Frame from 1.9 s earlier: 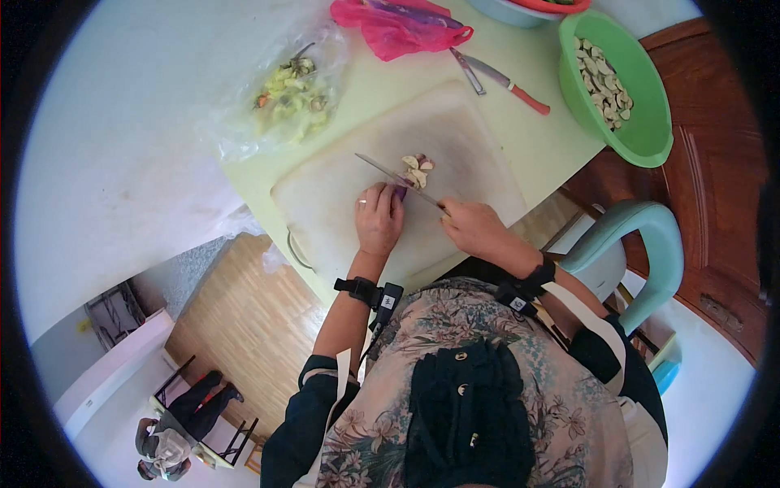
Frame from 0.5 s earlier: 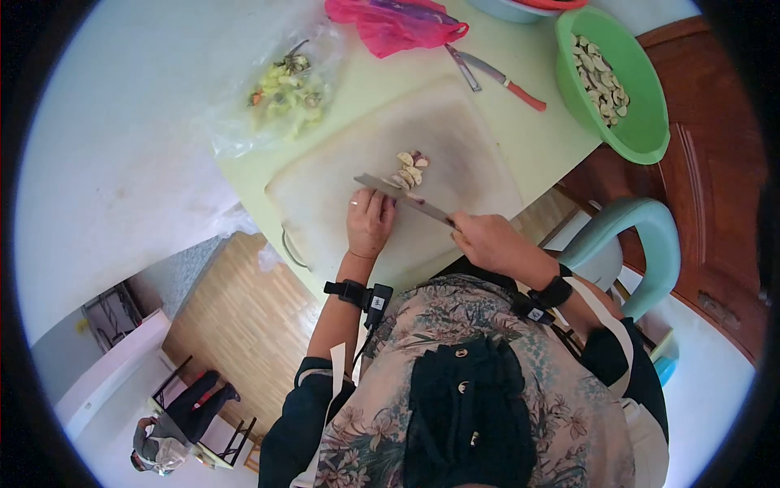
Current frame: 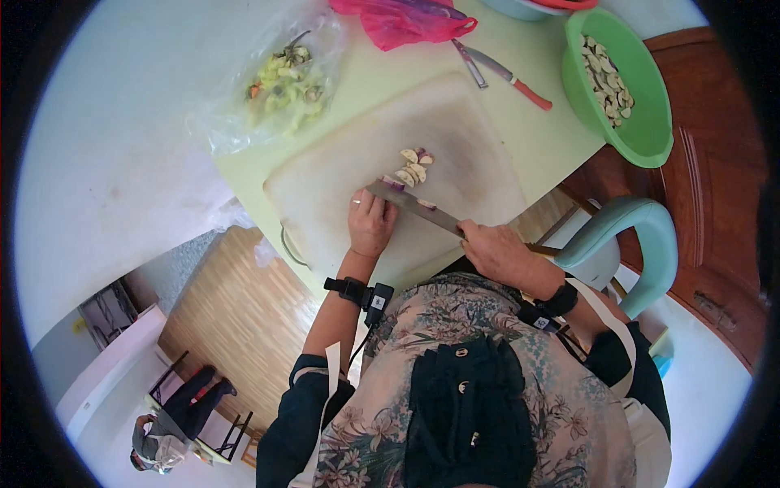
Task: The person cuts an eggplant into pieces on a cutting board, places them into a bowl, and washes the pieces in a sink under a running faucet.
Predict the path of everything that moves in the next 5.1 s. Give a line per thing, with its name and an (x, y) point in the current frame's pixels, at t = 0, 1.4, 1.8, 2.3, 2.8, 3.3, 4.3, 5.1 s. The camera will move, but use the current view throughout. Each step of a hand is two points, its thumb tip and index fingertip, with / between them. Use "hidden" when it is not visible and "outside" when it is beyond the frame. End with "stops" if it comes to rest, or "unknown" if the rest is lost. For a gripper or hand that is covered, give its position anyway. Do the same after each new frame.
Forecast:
steel cleaver with wooden handle: (424, 212) (382, 192) (411, 200) (418, 215) (398, 179) (421, 217) (417, 218) (398, 198)
left hand: (389, 202)/(388, 191) (388, 202)/(386, 188) (391, 203)/(386, 195) (386, 206)/(383, 201) (385, 202)/(383, 193) (385, 206)/(382, 200) (381, 207)/(379, 206) (384, 204)/(379, 199)
right hand: (465, 244)/(470, 234) (422, 225)/(426, 215) (450, 234)/(451, 219) (459, 248)/(461, 235) (431, 218)/(438, 210) (462, 249)/(461, 235) (457, 251)/(457, 236) (431, 229)/(439, 221)

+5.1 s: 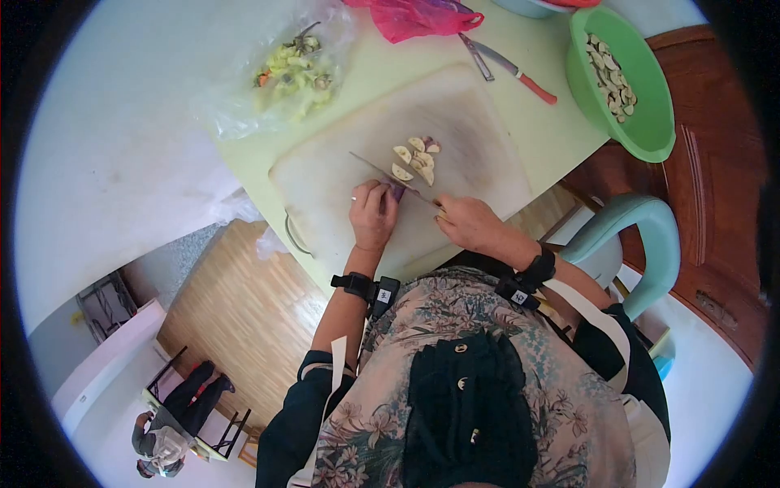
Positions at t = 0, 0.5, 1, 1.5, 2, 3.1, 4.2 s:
steel cleaver with wooden handle: (405, 185) (425, 211) (395, 191) (419, 206) (424, 214) (426, 219) (420, 187)
purple eggplant piece: (394, 193) (389, 202) (389, 203) (388, 203) (387, 206) (387, 209) (391, 203)
left hand: (390, 192)/(386, 186) (390, 200)/(385, 193) (388, 200)/(384, 193) (388, 199)/(385, 195) (388, 204)/(383, 193) (387, 207)/(383, 202) (395, 210)/(387, 191)
right hand: (437, 216)/(445, 210) (465, 246)/(465, 231) (436, 228)/(436, 213) (459, 240)/(460, 224) (464, 245)/(463, 230) (465, 251)/(466, 235) (454, 222)/(454, 207)

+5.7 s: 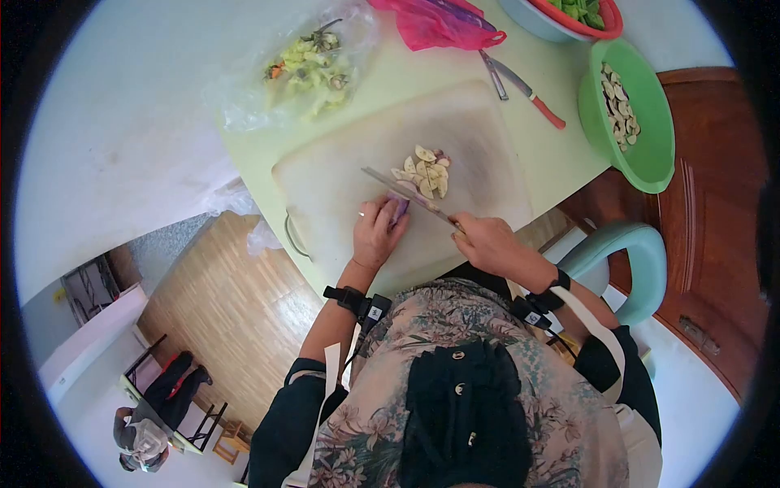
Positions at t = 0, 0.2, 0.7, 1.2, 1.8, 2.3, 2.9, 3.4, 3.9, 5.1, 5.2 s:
steel cleaver with wooden handle: (420, 201) (428, 221) (425, 220) (406, 196) (429, 226) (398, 202) (427, 226) (420, 225) (394, 208) (419, 233) (416, 230)
purple eggplant piece: (397, 209) (395, 217) (395, 218) (398, 209) (392, 220) (396, 216) (393, 220) (391, 222) (393, 222) (389, 231) (387, 229)
left hand: (403, 217)/(396, 200) (401, 217)/(396, 204) (399, 217)/(395, 206) (401, 217)/(395, 200) (398, 224)/(393, 205) (398, 221)/(393, 208) stops
right hand: (456, 238)/(456, 222) (467, 257)/(466, 240) (467, 256)/(467, 241) (438, 230)/(441, 219) (468, 262)/(467, 245) (435, 236)/(440, 225) (465, 261)/(464, 244) (461, 260)/(463, 247) (434, 243)/(435, 229) (460, 264)/(465, 254) (458, 263)/(462, 253)

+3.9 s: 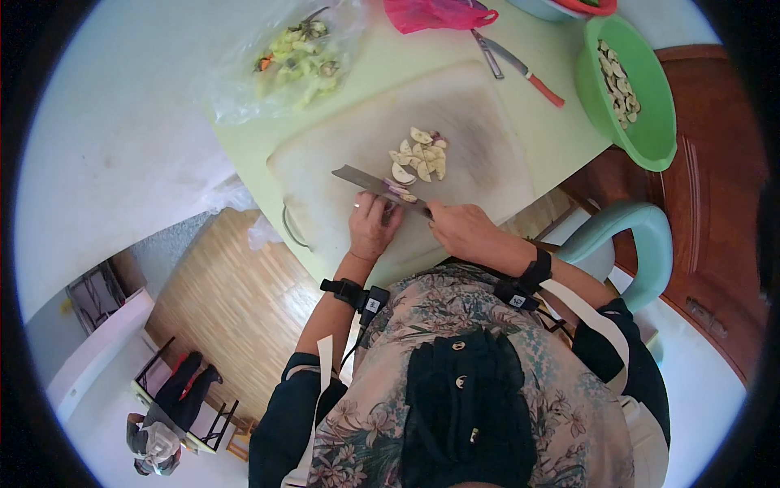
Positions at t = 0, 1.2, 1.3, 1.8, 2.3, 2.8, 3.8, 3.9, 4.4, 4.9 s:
steel cleaver with wooden handle: (391, 193) (418, 217) (415, 214) (372, 184) (418, 213) (412, 211) (419, 217) (418, 217) (397, 202) (406, 201)
right hand: (434, 227)/(435, 212) (462, 248)/(467, 237) (459, 246)/(463, 236) (414, 215)/(419, 205) (459, 246)/(460, 228) (457, 246)/(456, 229) (463, 250)/(464, 233) (464, 250)/(464, 231) (438, 234)/(437, 217) (448, 237)/(451, 222)

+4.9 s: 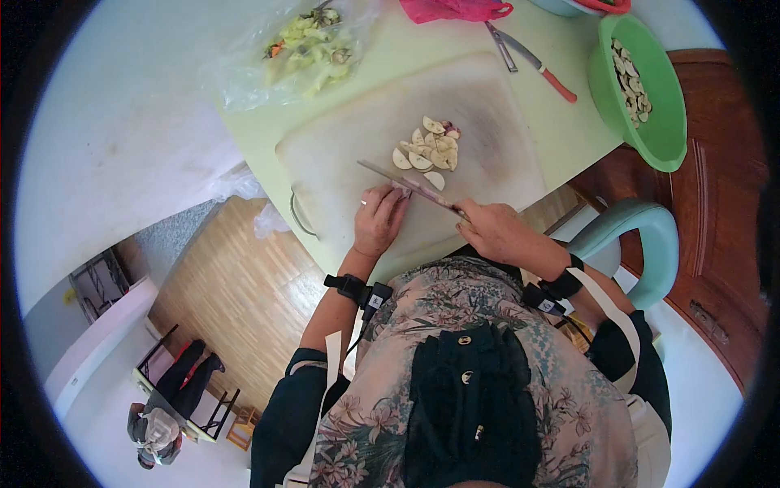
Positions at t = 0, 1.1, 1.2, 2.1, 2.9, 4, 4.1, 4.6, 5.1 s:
steel cleaver with wooden handle: (418, 190) (389, 186) (393, 180) (424, 207) (401, 182) (404, 199) (397, 192) (412, 200) (415, 211)
purple eggplant piece: (402, 193) (399, 198) (403, 193) (395, 200) (402, 194) (394, 201) (396, 199) (399, 200) (391, 207)
right hand: (460, 228)/(463, 214) (432, 216)/(435, 204) (432, 213)/(430, 195) (467, 240)/(467, 222) (440, 214)/(437, 197) (447, 230)/(446, 213) (437, 224)/(437, 207) (456, 237)/(455, 218) (459, 244)/(460, 226)

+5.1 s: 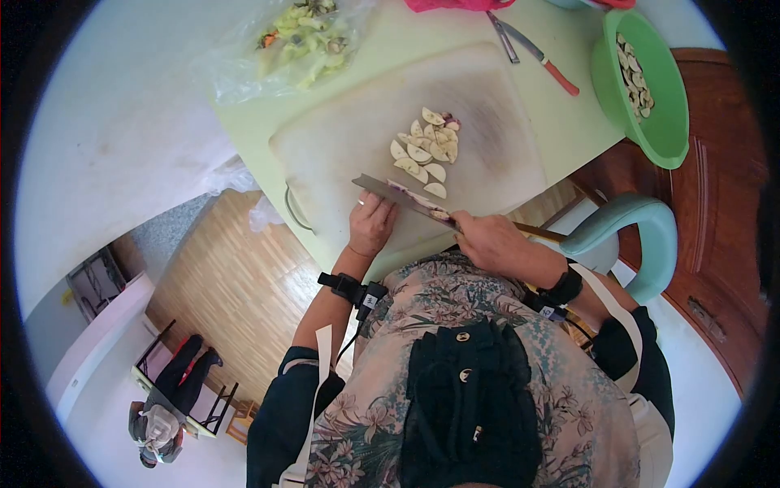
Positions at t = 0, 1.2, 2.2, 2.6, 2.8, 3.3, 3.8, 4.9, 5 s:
steel cleaver with wooden handle: (414, 205) (418, 199) (420, 204) (415, 194) (410, 189) (404, 181) (447, 151) (459, 132) (455, 126)
left hand: (392, 205)/(394, 195) (395, 201)/(399, 195) (392, 205)/(395, 196) (393, 203)/(397, 195) (393, 204)/(397, 196) (395, 200)/(398, 194) (356, 176)/(367, 163) (406, 157)/(442, 129) (402, 164)/(438, 137)
right hand: (460, 239)/(460, 220) (457, 232)/(462, 219) (467, 238)/(464, 221) (453, 232)/(452, 213) (445, 226)/(444, 209) (439, 209)/(443, 208) (485, 178)/(484, 174) (491, 147)/(496, 150) (487, 142)/(491, 144)

